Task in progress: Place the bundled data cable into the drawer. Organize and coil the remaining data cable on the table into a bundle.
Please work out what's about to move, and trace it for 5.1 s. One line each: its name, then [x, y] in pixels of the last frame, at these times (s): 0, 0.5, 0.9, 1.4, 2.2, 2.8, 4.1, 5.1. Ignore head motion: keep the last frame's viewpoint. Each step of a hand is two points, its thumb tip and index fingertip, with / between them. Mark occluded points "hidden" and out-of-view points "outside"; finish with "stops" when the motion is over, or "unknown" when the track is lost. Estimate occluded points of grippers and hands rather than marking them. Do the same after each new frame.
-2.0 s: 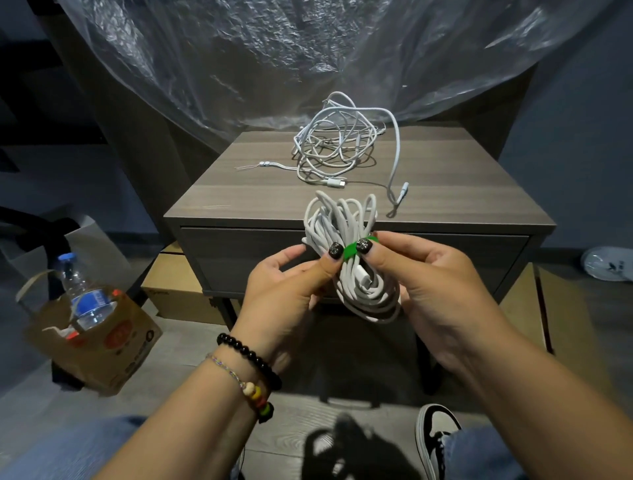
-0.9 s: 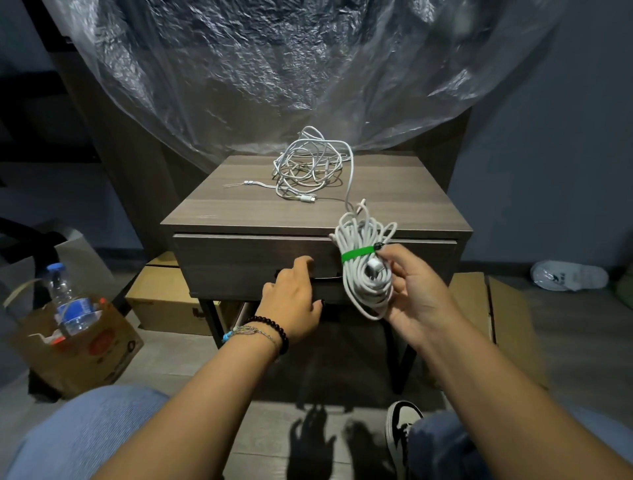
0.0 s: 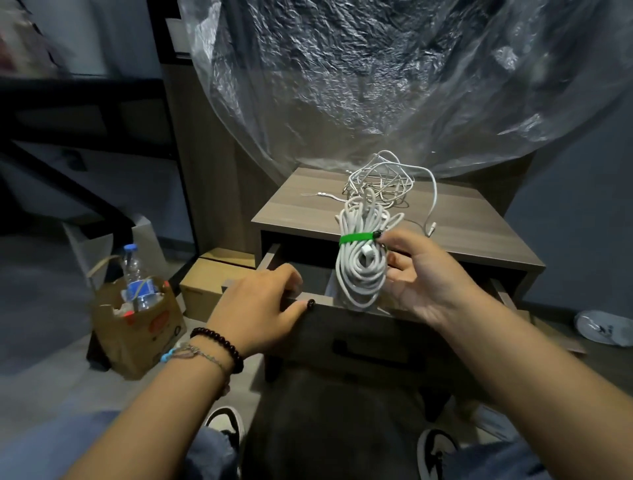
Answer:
coiled white cable with green tie: [362, 250] [298, 290] [279, 290] [286, 282] [308, 248] hidden hidden hidden
nightstand drawer with black handle: [371, 332] [342, 351] [310, 352] [325, 339] [391, 298] [398, 272] [388, 248] [388, 248]
white data cable: [428, 176] [428, 176] [428, 176] [428, 176] [428, 176] [428, 176] [414, 213] [369, 207]
left hand: [312, 300]/[305, 279] [295, 327]/[282, 292] [278, 331]/[281, 292] [286, 316]/[286, 297] [333, 280]/[335, 254] [351, 260]/[332, 221] [377, 246]/[391, 224] [341, 213]/[359, 209]
right hand: [373, 243]/[369, 238] [297, 279]/[312, 277] [283, 291]/[289, 290] [300, 281]/[306, 276] [411, 290]/[414, 246] [415, 268]/[439, 221] [423, 230]/[449, 206] [394, 235]/[381, 228]

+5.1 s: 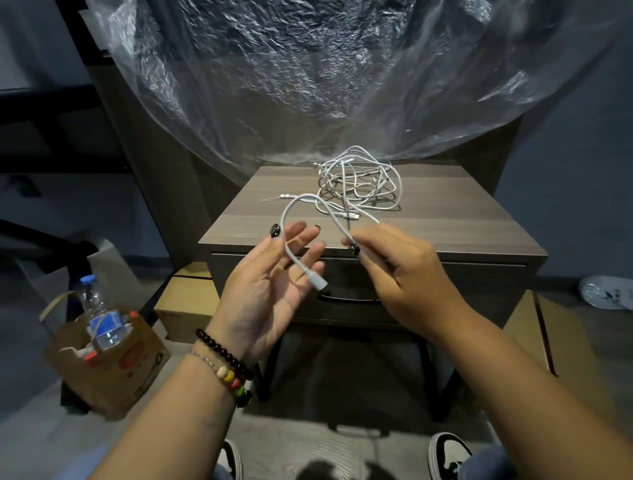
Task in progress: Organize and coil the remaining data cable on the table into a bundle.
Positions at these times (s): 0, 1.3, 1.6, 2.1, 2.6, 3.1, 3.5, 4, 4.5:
white data cable: [331, 212] [328, 299] [319, 317] [324, 296] [304, 305] [306, 241] [298, 267] [292, 273] [276, 286]
left hand: [285, 232]/[311, 222] [281, 251]/[290, 263] [294, 270]/[315, 295] [306, 250]/[349, 307] [323, 282]/[335, 315] [245, 222]/[269, 270] [289, 244]/[328, 257] [318, 263]/[330, 268] [253, 247]/[274, 257]
right hand: [358, 249]/[343, 240] [353, 284]/[362, 278] [336, 292]/[346, 284] [344, 267]/[353, 265] [328, 283]/[340, 283] [377, 238]/[387, 249] [312, 285]/[312, 290] [304, 301]/[307, 305] [308, 301]/[299, 289]

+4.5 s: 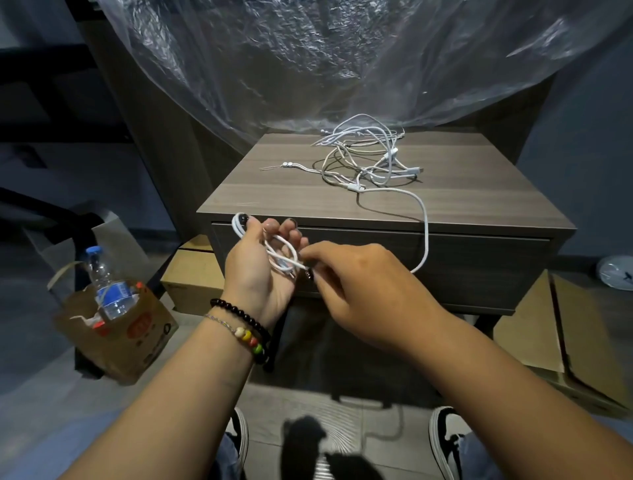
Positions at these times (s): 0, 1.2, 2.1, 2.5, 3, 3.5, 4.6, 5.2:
white data cable: [277, 257] [309, 362] [298, 256] [286, 239] [310, 219] [314, 236] [291, 197] [307, 196]
tangle of white cables: [364, 152] [364, 152] [364, 152] [364, 152] [364, 152] [364, 152] [351, 142] [362, 142]
left hand: [252, 215]/[274, 226] [329, 300]/[323, 311] [311, 259]/[326, 282] [304, 241]/[318, 266] [316, 215]/[333, 239] [318, 212]/[331, 218] [302, 196]/[311, 202] [305, 186]/[321, 194]
right hand: [309, 272]/[300, 260] [335, 307]/[350, 300] [378, 250]/[380, 249] [366, 262]/[355, 238] [371, 193]/[367, 197] [350, 276]/[345, 259] [387, 128]/[387, 150] [402, 131]/[406, 108]

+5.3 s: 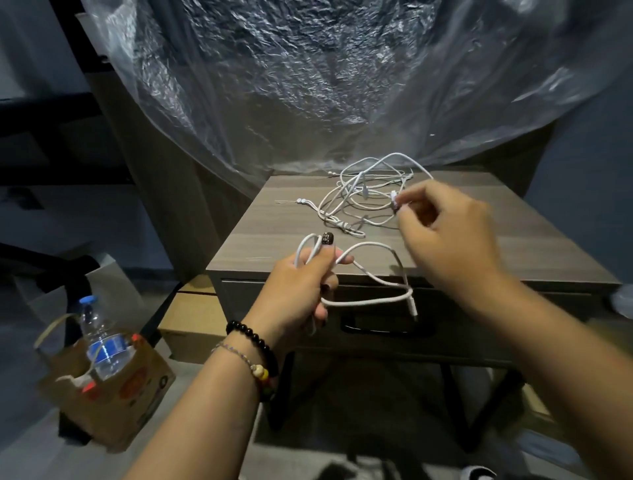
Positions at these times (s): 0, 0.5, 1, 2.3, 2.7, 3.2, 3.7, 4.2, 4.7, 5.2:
white data cable: [339, 262] [354, 317] [341, 335] [288, 320] [264, 323] [292, 363] [324, 376] [351, 389] [322, 315] [274, 299]
left hand: [330, 243]/[354, 260] [350, 278]/[370, 294] [337, 281]/[341, 318] [299, 268]/[302, 277] [253, 253]/[281, 270] [329, 305]/[350, 343] [364, 318]/[387, 367] [394, 347]/[381, 391] [333, 290]/[339, 326] [279, 284]/[291, 292]
right hand: [403, 207]/[393, 198] [422, 306]/[400, 295] [397, 336]/[404, 359] [371, 375]/[349, 369] [387, 385]/[366, 377] [371, 391]/[373, 385] [390, 360]/[390, 344] [419, 329]/[402, 312] [426, 307]/[418, 291] [405, 366]/[383, 358]

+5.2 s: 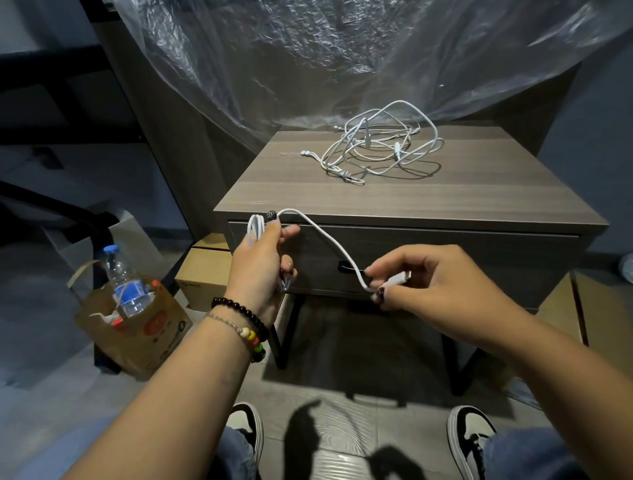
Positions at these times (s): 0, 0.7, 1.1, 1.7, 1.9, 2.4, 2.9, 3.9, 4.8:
white data cable: [272, 230] [283, 243] [291, 263] [324, 295] [343, 304] [357, 300] [361, 291] [376, 269] [353, 222]
left hand: [278, 220]/[289, 228] [302, 224]/[316, 222] [286, 213]/[300, 228] [338, 239]/[354, 273] [355, 253]/[386, 288] [400, 339]/[397, 311] [411, 320]/[379, 281] [382, 298]/[379, 306] [355, 237]/[356, 255]
right hand: [388, 289]/[367, 280] [376, 300]/[368, 282] [382, 288]/[372, 278] [384, 282]/[375, 268] [385, 276]/[376, 256] [383, 282]/[379, 268] [389, 297]/[381, 280] [401, 244]/[397, 252] [355, 195]/[358, 203]

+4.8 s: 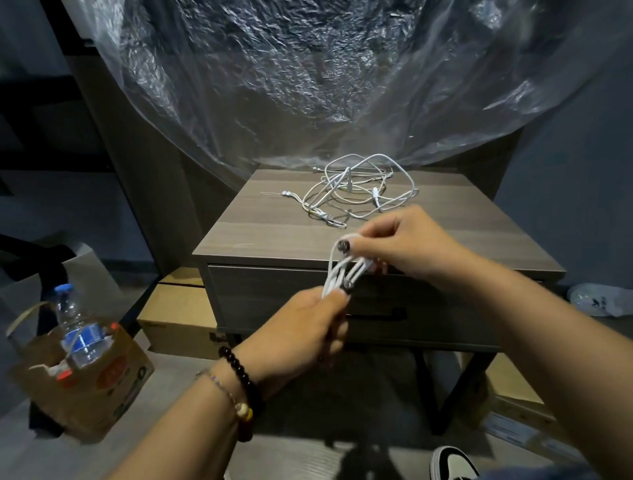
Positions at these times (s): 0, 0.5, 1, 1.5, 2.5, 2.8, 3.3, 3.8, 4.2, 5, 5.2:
white data cable: [342, 272] [276, 212] [264, 210] [255, 217] [303, 243] [324, 262] [280, 241] [277, 263] [276, 270] [350, 296] [350, 305]
tangle of white cables: [361, 187] [361, 187] [361, 187] [357, 189] [377, 194] stops
thin white string: [314, 211] [314, 211] [317, 216] [331, 186] [366, 320] [357, 340] [343, 311] [351, 315] [364, 317] [330, 301] [322, 301]
left hand: [345, 288]/[347, 308] [294, 233]/[295, 250] [285, 232]/[282, 247] [270, 231]/[271, 249] [318, 261]/[329, 277] [331, 275]/[334, 295] [290, 252]/[300, 272] [285, 273]/[297, 288] [281, 280]/[292, 299] [359, 325]/[352, 340] [358, 322]/[359, 347]
right hand: [343, 245]/[346, 252] [345, 197]/[343, 184] [331, 219]/[333, 225] [354, 139]/[351, 156] [391, 291]/[364, 263] [380, 309]/[355, 292] [367, 353]/[358, 349] [388, 328]/[381, 345] [406, 329]/[399, 350] [363, 309]/[364, 318] [361, 318]/[361, 328]

